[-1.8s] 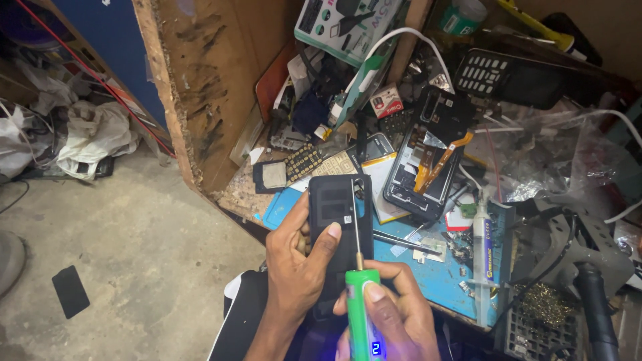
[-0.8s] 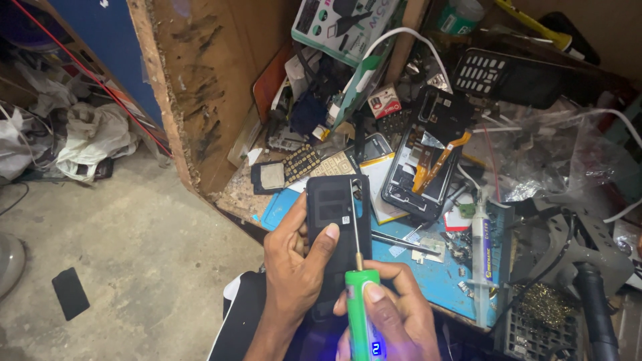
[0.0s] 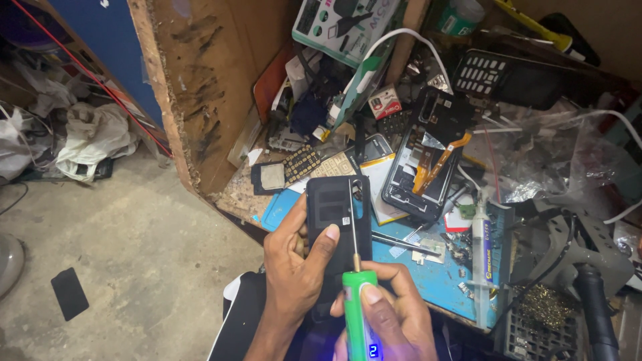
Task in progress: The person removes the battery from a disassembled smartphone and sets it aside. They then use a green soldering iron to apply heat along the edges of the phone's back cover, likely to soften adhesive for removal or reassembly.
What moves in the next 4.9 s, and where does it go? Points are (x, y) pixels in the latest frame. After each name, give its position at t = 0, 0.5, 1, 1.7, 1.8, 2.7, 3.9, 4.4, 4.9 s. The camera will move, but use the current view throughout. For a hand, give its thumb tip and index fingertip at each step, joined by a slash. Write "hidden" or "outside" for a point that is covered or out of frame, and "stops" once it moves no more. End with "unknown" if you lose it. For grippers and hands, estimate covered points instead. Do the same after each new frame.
right hand: (373, 289)/(359, 266) (372, 287)/(360, 266) (369, 288)/(358, 266) (369, 288)/(356, 265) (370, 289)/(357, 266) (367, 289)/(356, 266) (357, 293)/(347, 270) stops

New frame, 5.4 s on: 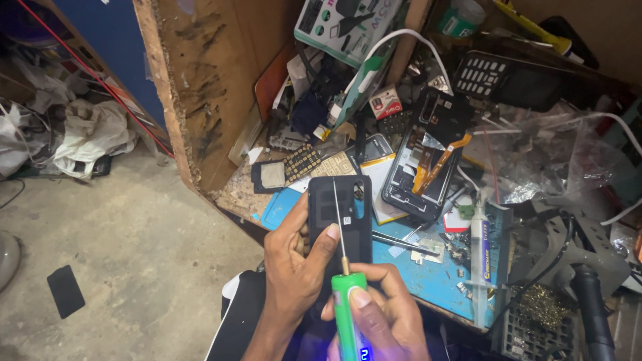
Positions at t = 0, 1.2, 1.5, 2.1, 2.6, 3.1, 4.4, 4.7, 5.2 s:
green soldering iron tool: (351, 300) (359, 297) (369, 294) (362, 297) (370, 294) (368, 295) (365, 303) stops
left hand: (335, 226)/(329, 189) (335, 227)/(328, 186) (335, 227)/(326, 186) (335, 227)/(326, 187) (335, 226)/(326, 185) (335, 226)/(325, 184) (329, 220)/(320, 183) stops
right hand: (359, 292)/(350, 268) (368, 287)/(356, 264) (380, 282)/(369, 260) (372, 288)/(360, 265) (381, 281)/(370, 265) (381, 283)/(368, 265) (374, 290)/(364, 273) stops

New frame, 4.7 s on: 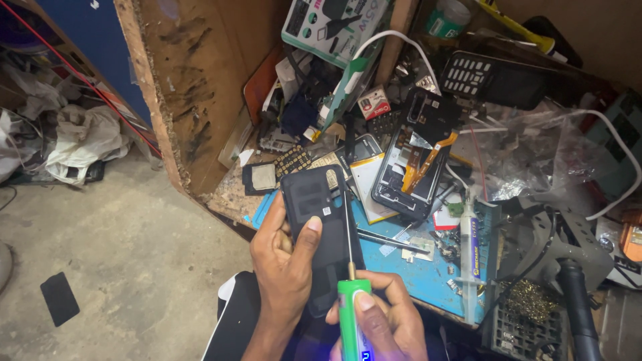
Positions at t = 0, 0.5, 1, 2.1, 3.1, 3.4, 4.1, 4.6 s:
green soldering iron tool: (356, 305) (356, 303) (354, 308) (356, 296) (357, 301) (357, 301) (366, 293) (362, 303)
right hand: (365, 292)/(355, 274) (364, 289)/(354, 272) (362, 298)/(353, 277) (365, 286)/(354, 264) (365, 288)/(355, 271) (365, 286)/(355, 271) (376, 280)/(367, 264) (371, 290)/(361, 273)

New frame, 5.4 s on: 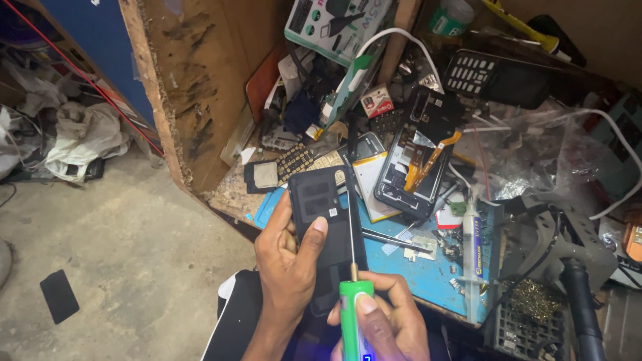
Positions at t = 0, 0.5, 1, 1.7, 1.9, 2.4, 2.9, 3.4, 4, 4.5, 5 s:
green soldering iron tool: (358, 306) (358, 304) (358, 301) (355, 299) (355, 301) (360, 297) (363, 288) (358, 290) (358, 291) (361, 289) (363, 297)
left hand: (323, 221)/(311, 181) (322, 221)/(310, 182) (323, 220)/(311, 184) (324, 222)/(313, 184) (324, 222)/(314, 186) (324, 221)/(313, 184) (324, 221)/(314, 184) (325, 221)/(315, 185) (324, 223)/(314, 186) (324, 223)/(316, 186) (318, 221)/(277, 174)
right hand: (366, 299)/(358, 276) (368, 296)/(358, 273) (367, 288)/(357, 270) (363, 285)/(355, 269) (365, 288)/(356, 268) (369, 283)/(360, 265) (374, 275)/(365, 257) (365, 280)/(360, 258) (366, 284)/(361, 259) (369, 278)/(362, 258) (367, 292)/(364, 263)

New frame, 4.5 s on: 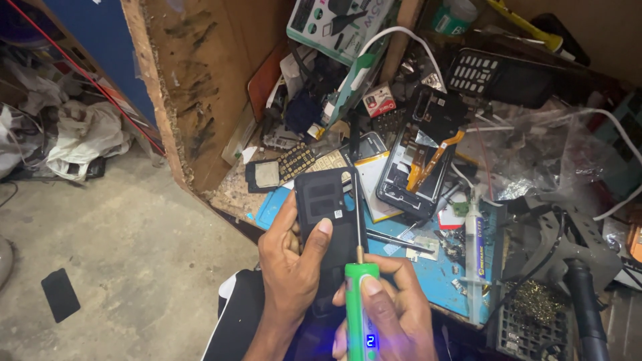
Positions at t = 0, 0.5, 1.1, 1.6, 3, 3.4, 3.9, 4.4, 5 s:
black phone back cover: (334, 242) (329, 240) (334, 242) (334, 244) (400, 233) (400, 234) (357, 248) (332, 233) (335, 233)
green soldering iron tool: (363, 289) (365, 297) (355, 307) (360, 313) (415, 294) (415, 293) (389, 302) (411, 292) (378, 308)
left hand: (326, 222)/(318, 185) (321, 220)/(279, 174) (320, 204)/(323, 205) (313, 202)/(320, 212) (296, 209)/(308, 228) (294, 203)/(294, 203) (356, 231)/(364, 217) (325, 213)/(323, 198) (330, 213)/(327, 205)
right hand: (371, 278)/(364, 257) (370, 291)/(366, 262) (347, 310)/(356, 280) (356, 322)/(360, 283) (421, 301)/(409, 260) (421, 300)/(409, 261) (391, 311)/(377, 269) (423, 296)/(411, 255) (382, 307)/(366, 274)

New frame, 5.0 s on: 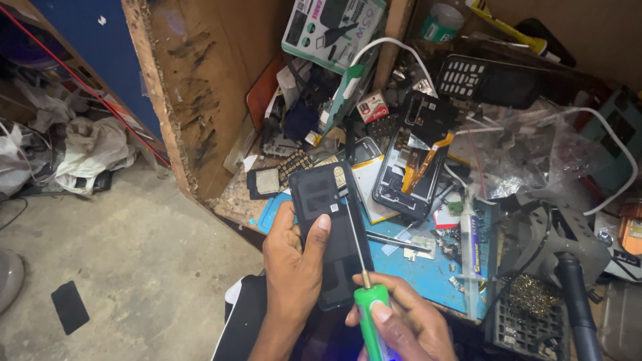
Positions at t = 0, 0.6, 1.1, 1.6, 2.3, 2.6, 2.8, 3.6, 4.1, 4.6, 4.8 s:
right hand: (381, 307)/(365, 276) (372, 308)/(362, 278) (371, 309)/(363, 279) (371, 308)/(362, 278) (371, 308)/(364, 278) (370, 310)/(362, 278) (370, 308)/(362, 276) stops

